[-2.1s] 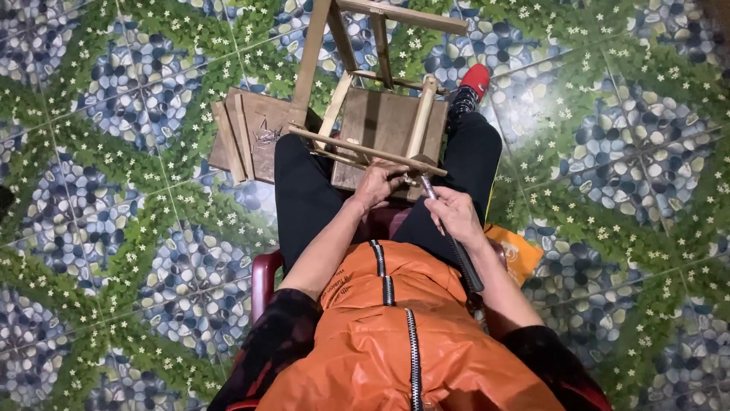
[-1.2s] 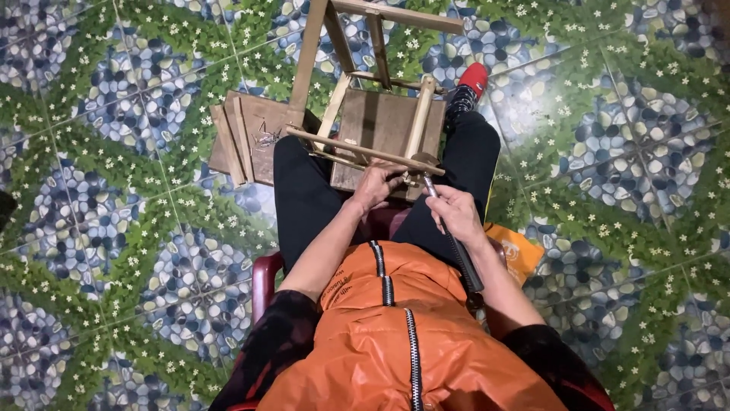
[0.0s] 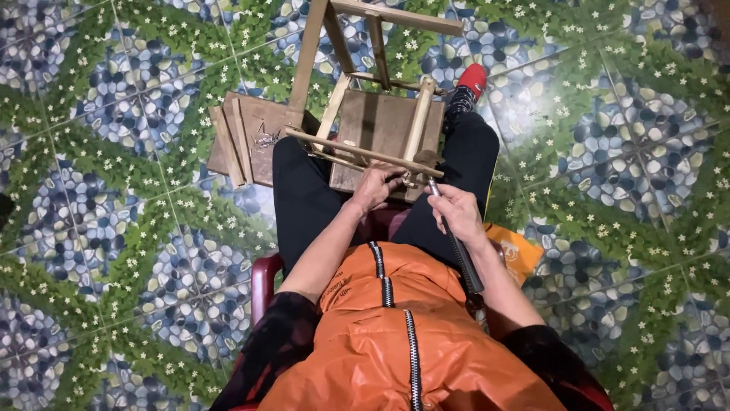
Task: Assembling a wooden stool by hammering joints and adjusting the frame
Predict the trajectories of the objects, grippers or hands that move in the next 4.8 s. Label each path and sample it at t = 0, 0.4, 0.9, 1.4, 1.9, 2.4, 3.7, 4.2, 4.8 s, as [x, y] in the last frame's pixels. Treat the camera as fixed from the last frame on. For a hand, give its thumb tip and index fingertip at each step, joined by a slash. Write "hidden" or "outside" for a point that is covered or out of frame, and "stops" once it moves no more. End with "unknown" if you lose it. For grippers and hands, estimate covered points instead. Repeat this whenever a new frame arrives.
right hand: [432, 198]/[426, 189] [430, 198]/[425, 190] [430, 200]/[425, 191] [430, 201]/[425, 194] [429, 202]/[424, 194] [433, 197]/[427, 189] [433, 206]/[429, 206] [433, 199]/[432, 202] [433, 199]/[429, 200]

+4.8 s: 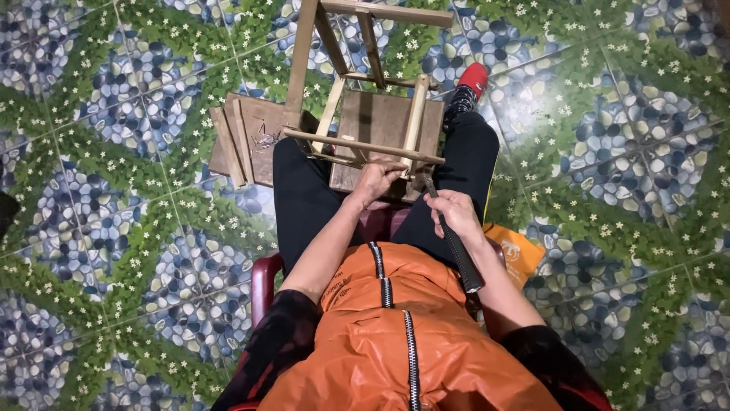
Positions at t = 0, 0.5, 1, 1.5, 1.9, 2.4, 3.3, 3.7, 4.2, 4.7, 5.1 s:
claw hammer with black grip: [446, 224] [455, 214] [460, 211] [458, 204] [455, 208] [447, 214] [445, 213] [443, 214] [444, 213] [444, 213] [449, 199]
right hand: [429, 199]/[426, 200] [442, 186]/[435, 181] [442, 183]/[433, 182] [439, 177]/[434, 180] [436, 183]/[430, 178] [428, 189]/[422, 183] [427, 189]/[422, 181] [425, 191]/[419, 184] [423, 192]/[418, 185] [423, 191]/[417, 182] [438, 182]/[432, 182]

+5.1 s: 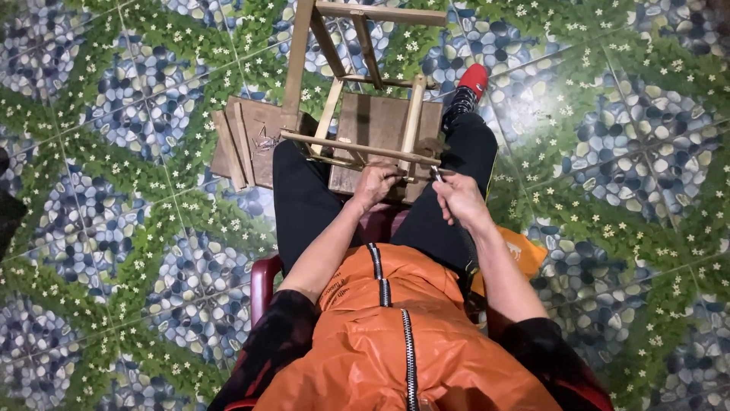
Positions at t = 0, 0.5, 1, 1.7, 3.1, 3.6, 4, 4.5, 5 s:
claw hammer with black grip: [449, 201] [454, 182] stops
left hand: [401, 177]/[403, 177] [400, 178]/[402, 177] [404, 177]/[407, 176] [400, 175]/[403, 173] [400, 181]/[401, 175] [399, 181]/[398, 175] [391, 175]/[396, 173] [390, 167]/[386, 166] [388, 169]/[384, 166]

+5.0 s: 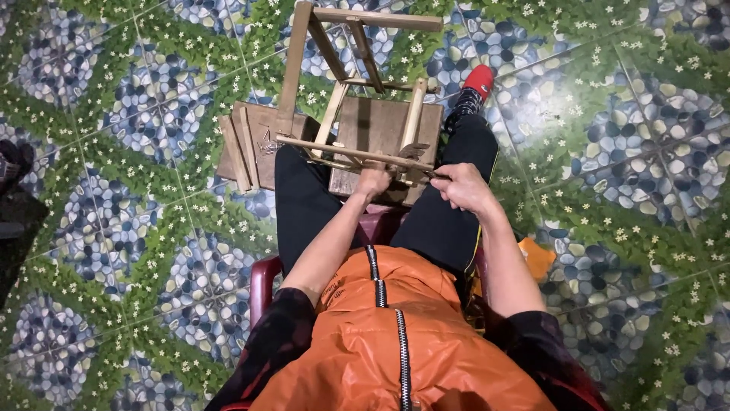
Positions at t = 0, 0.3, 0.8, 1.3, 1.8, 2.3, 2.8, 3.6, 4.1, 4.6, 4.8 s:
right hand: [436, 181]/[432, 180] [434, 183]/[435, 193] [436, 185]/[440, 195] [436, 183]/[444, 195] [436, 183]/[441, 194] [436, 184]/[439, 195] [434, 184]/[440, 196] [437, 182]/[435, 189] [436, 181]/[433, 182] [435, 186]/[433, 190] [437, 182]/[436, 188]

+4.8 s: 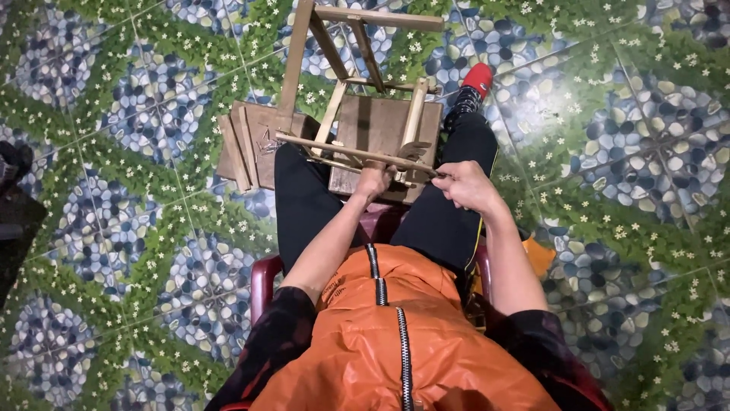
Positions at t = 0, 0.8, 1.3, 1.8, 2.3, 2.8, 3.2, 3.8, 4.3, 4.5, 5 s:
claw hammer with black grip: [460, 186] [459, 186] [459, 191] [459, 187] [459, 186] [451, 174] [447, 155] [419, 167] stops
left hand: [393, 167]/[393, 167] [394, 169]/[392, 166] [396, 168]/[393, 166] [394, 167]/[393, 167] [394, 168]/[392, 167] [395, 169]/[391, 169] [400, 169]/[393, 167] [399, 169]/[392, 169] [399, 170]/[393, 170] [391, 180]/[390, 176] [318, 126]/[312, 119]
right hand: [438, 180]/[436, 187] [437, 182]/[435, 187] [435, 186]/[434, 189] [437, 184]/[435, 187] [436, 181]/[434, 186] [437, 159]/[441, 174] [428, 143]/[434, 140] [412, 158]/[410, 154] [403, 157]/[407, 156] stops

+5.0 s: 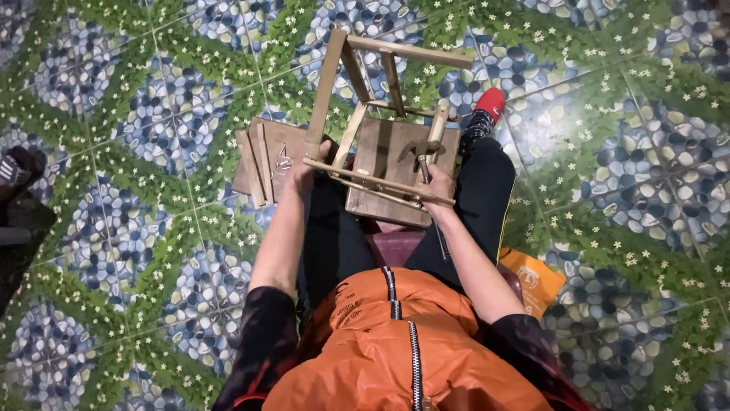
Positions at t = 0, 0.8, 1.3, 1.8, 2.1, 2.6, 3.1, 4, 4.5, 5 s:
claw hammer with black grip: [430, 192] [437, 192] [442, 195] [448, 203] [454, 217] [442, 227] [443, 208] [425, 220] [403, 198] [407, 217]
wooden stool frame: [382, 126] [400, 145] [399, 154] [390, 149] [394, 154] [374, 161] [397, 154] [399, 139] [392, 126] [410, 125]
left hand: [335, 147]/[329, 140] [348, 174]/[348, 165] [346, 186]/[342, 169] [332, 196]/[331, 188] [330, 205]/[326, 195] [325, 215]/[319, 201] [329, 182]/[326, 163] [310, 172]/[302, 144] [315, 138]/[300, 104] [354, 127]/[326, 90]
right hand: [418, 179]/[419, 178] [421, 189]/[427, 179] [421, 193]/[429, 181] [425, 200]/[433, 186] [431, 210]/[438, 195] [417, 224]/[423, 207] [419, 206]/[427, 189] [406, 199]/[413, 180] [390, 189]/[395, 190] [389, 188]/[396, 187]

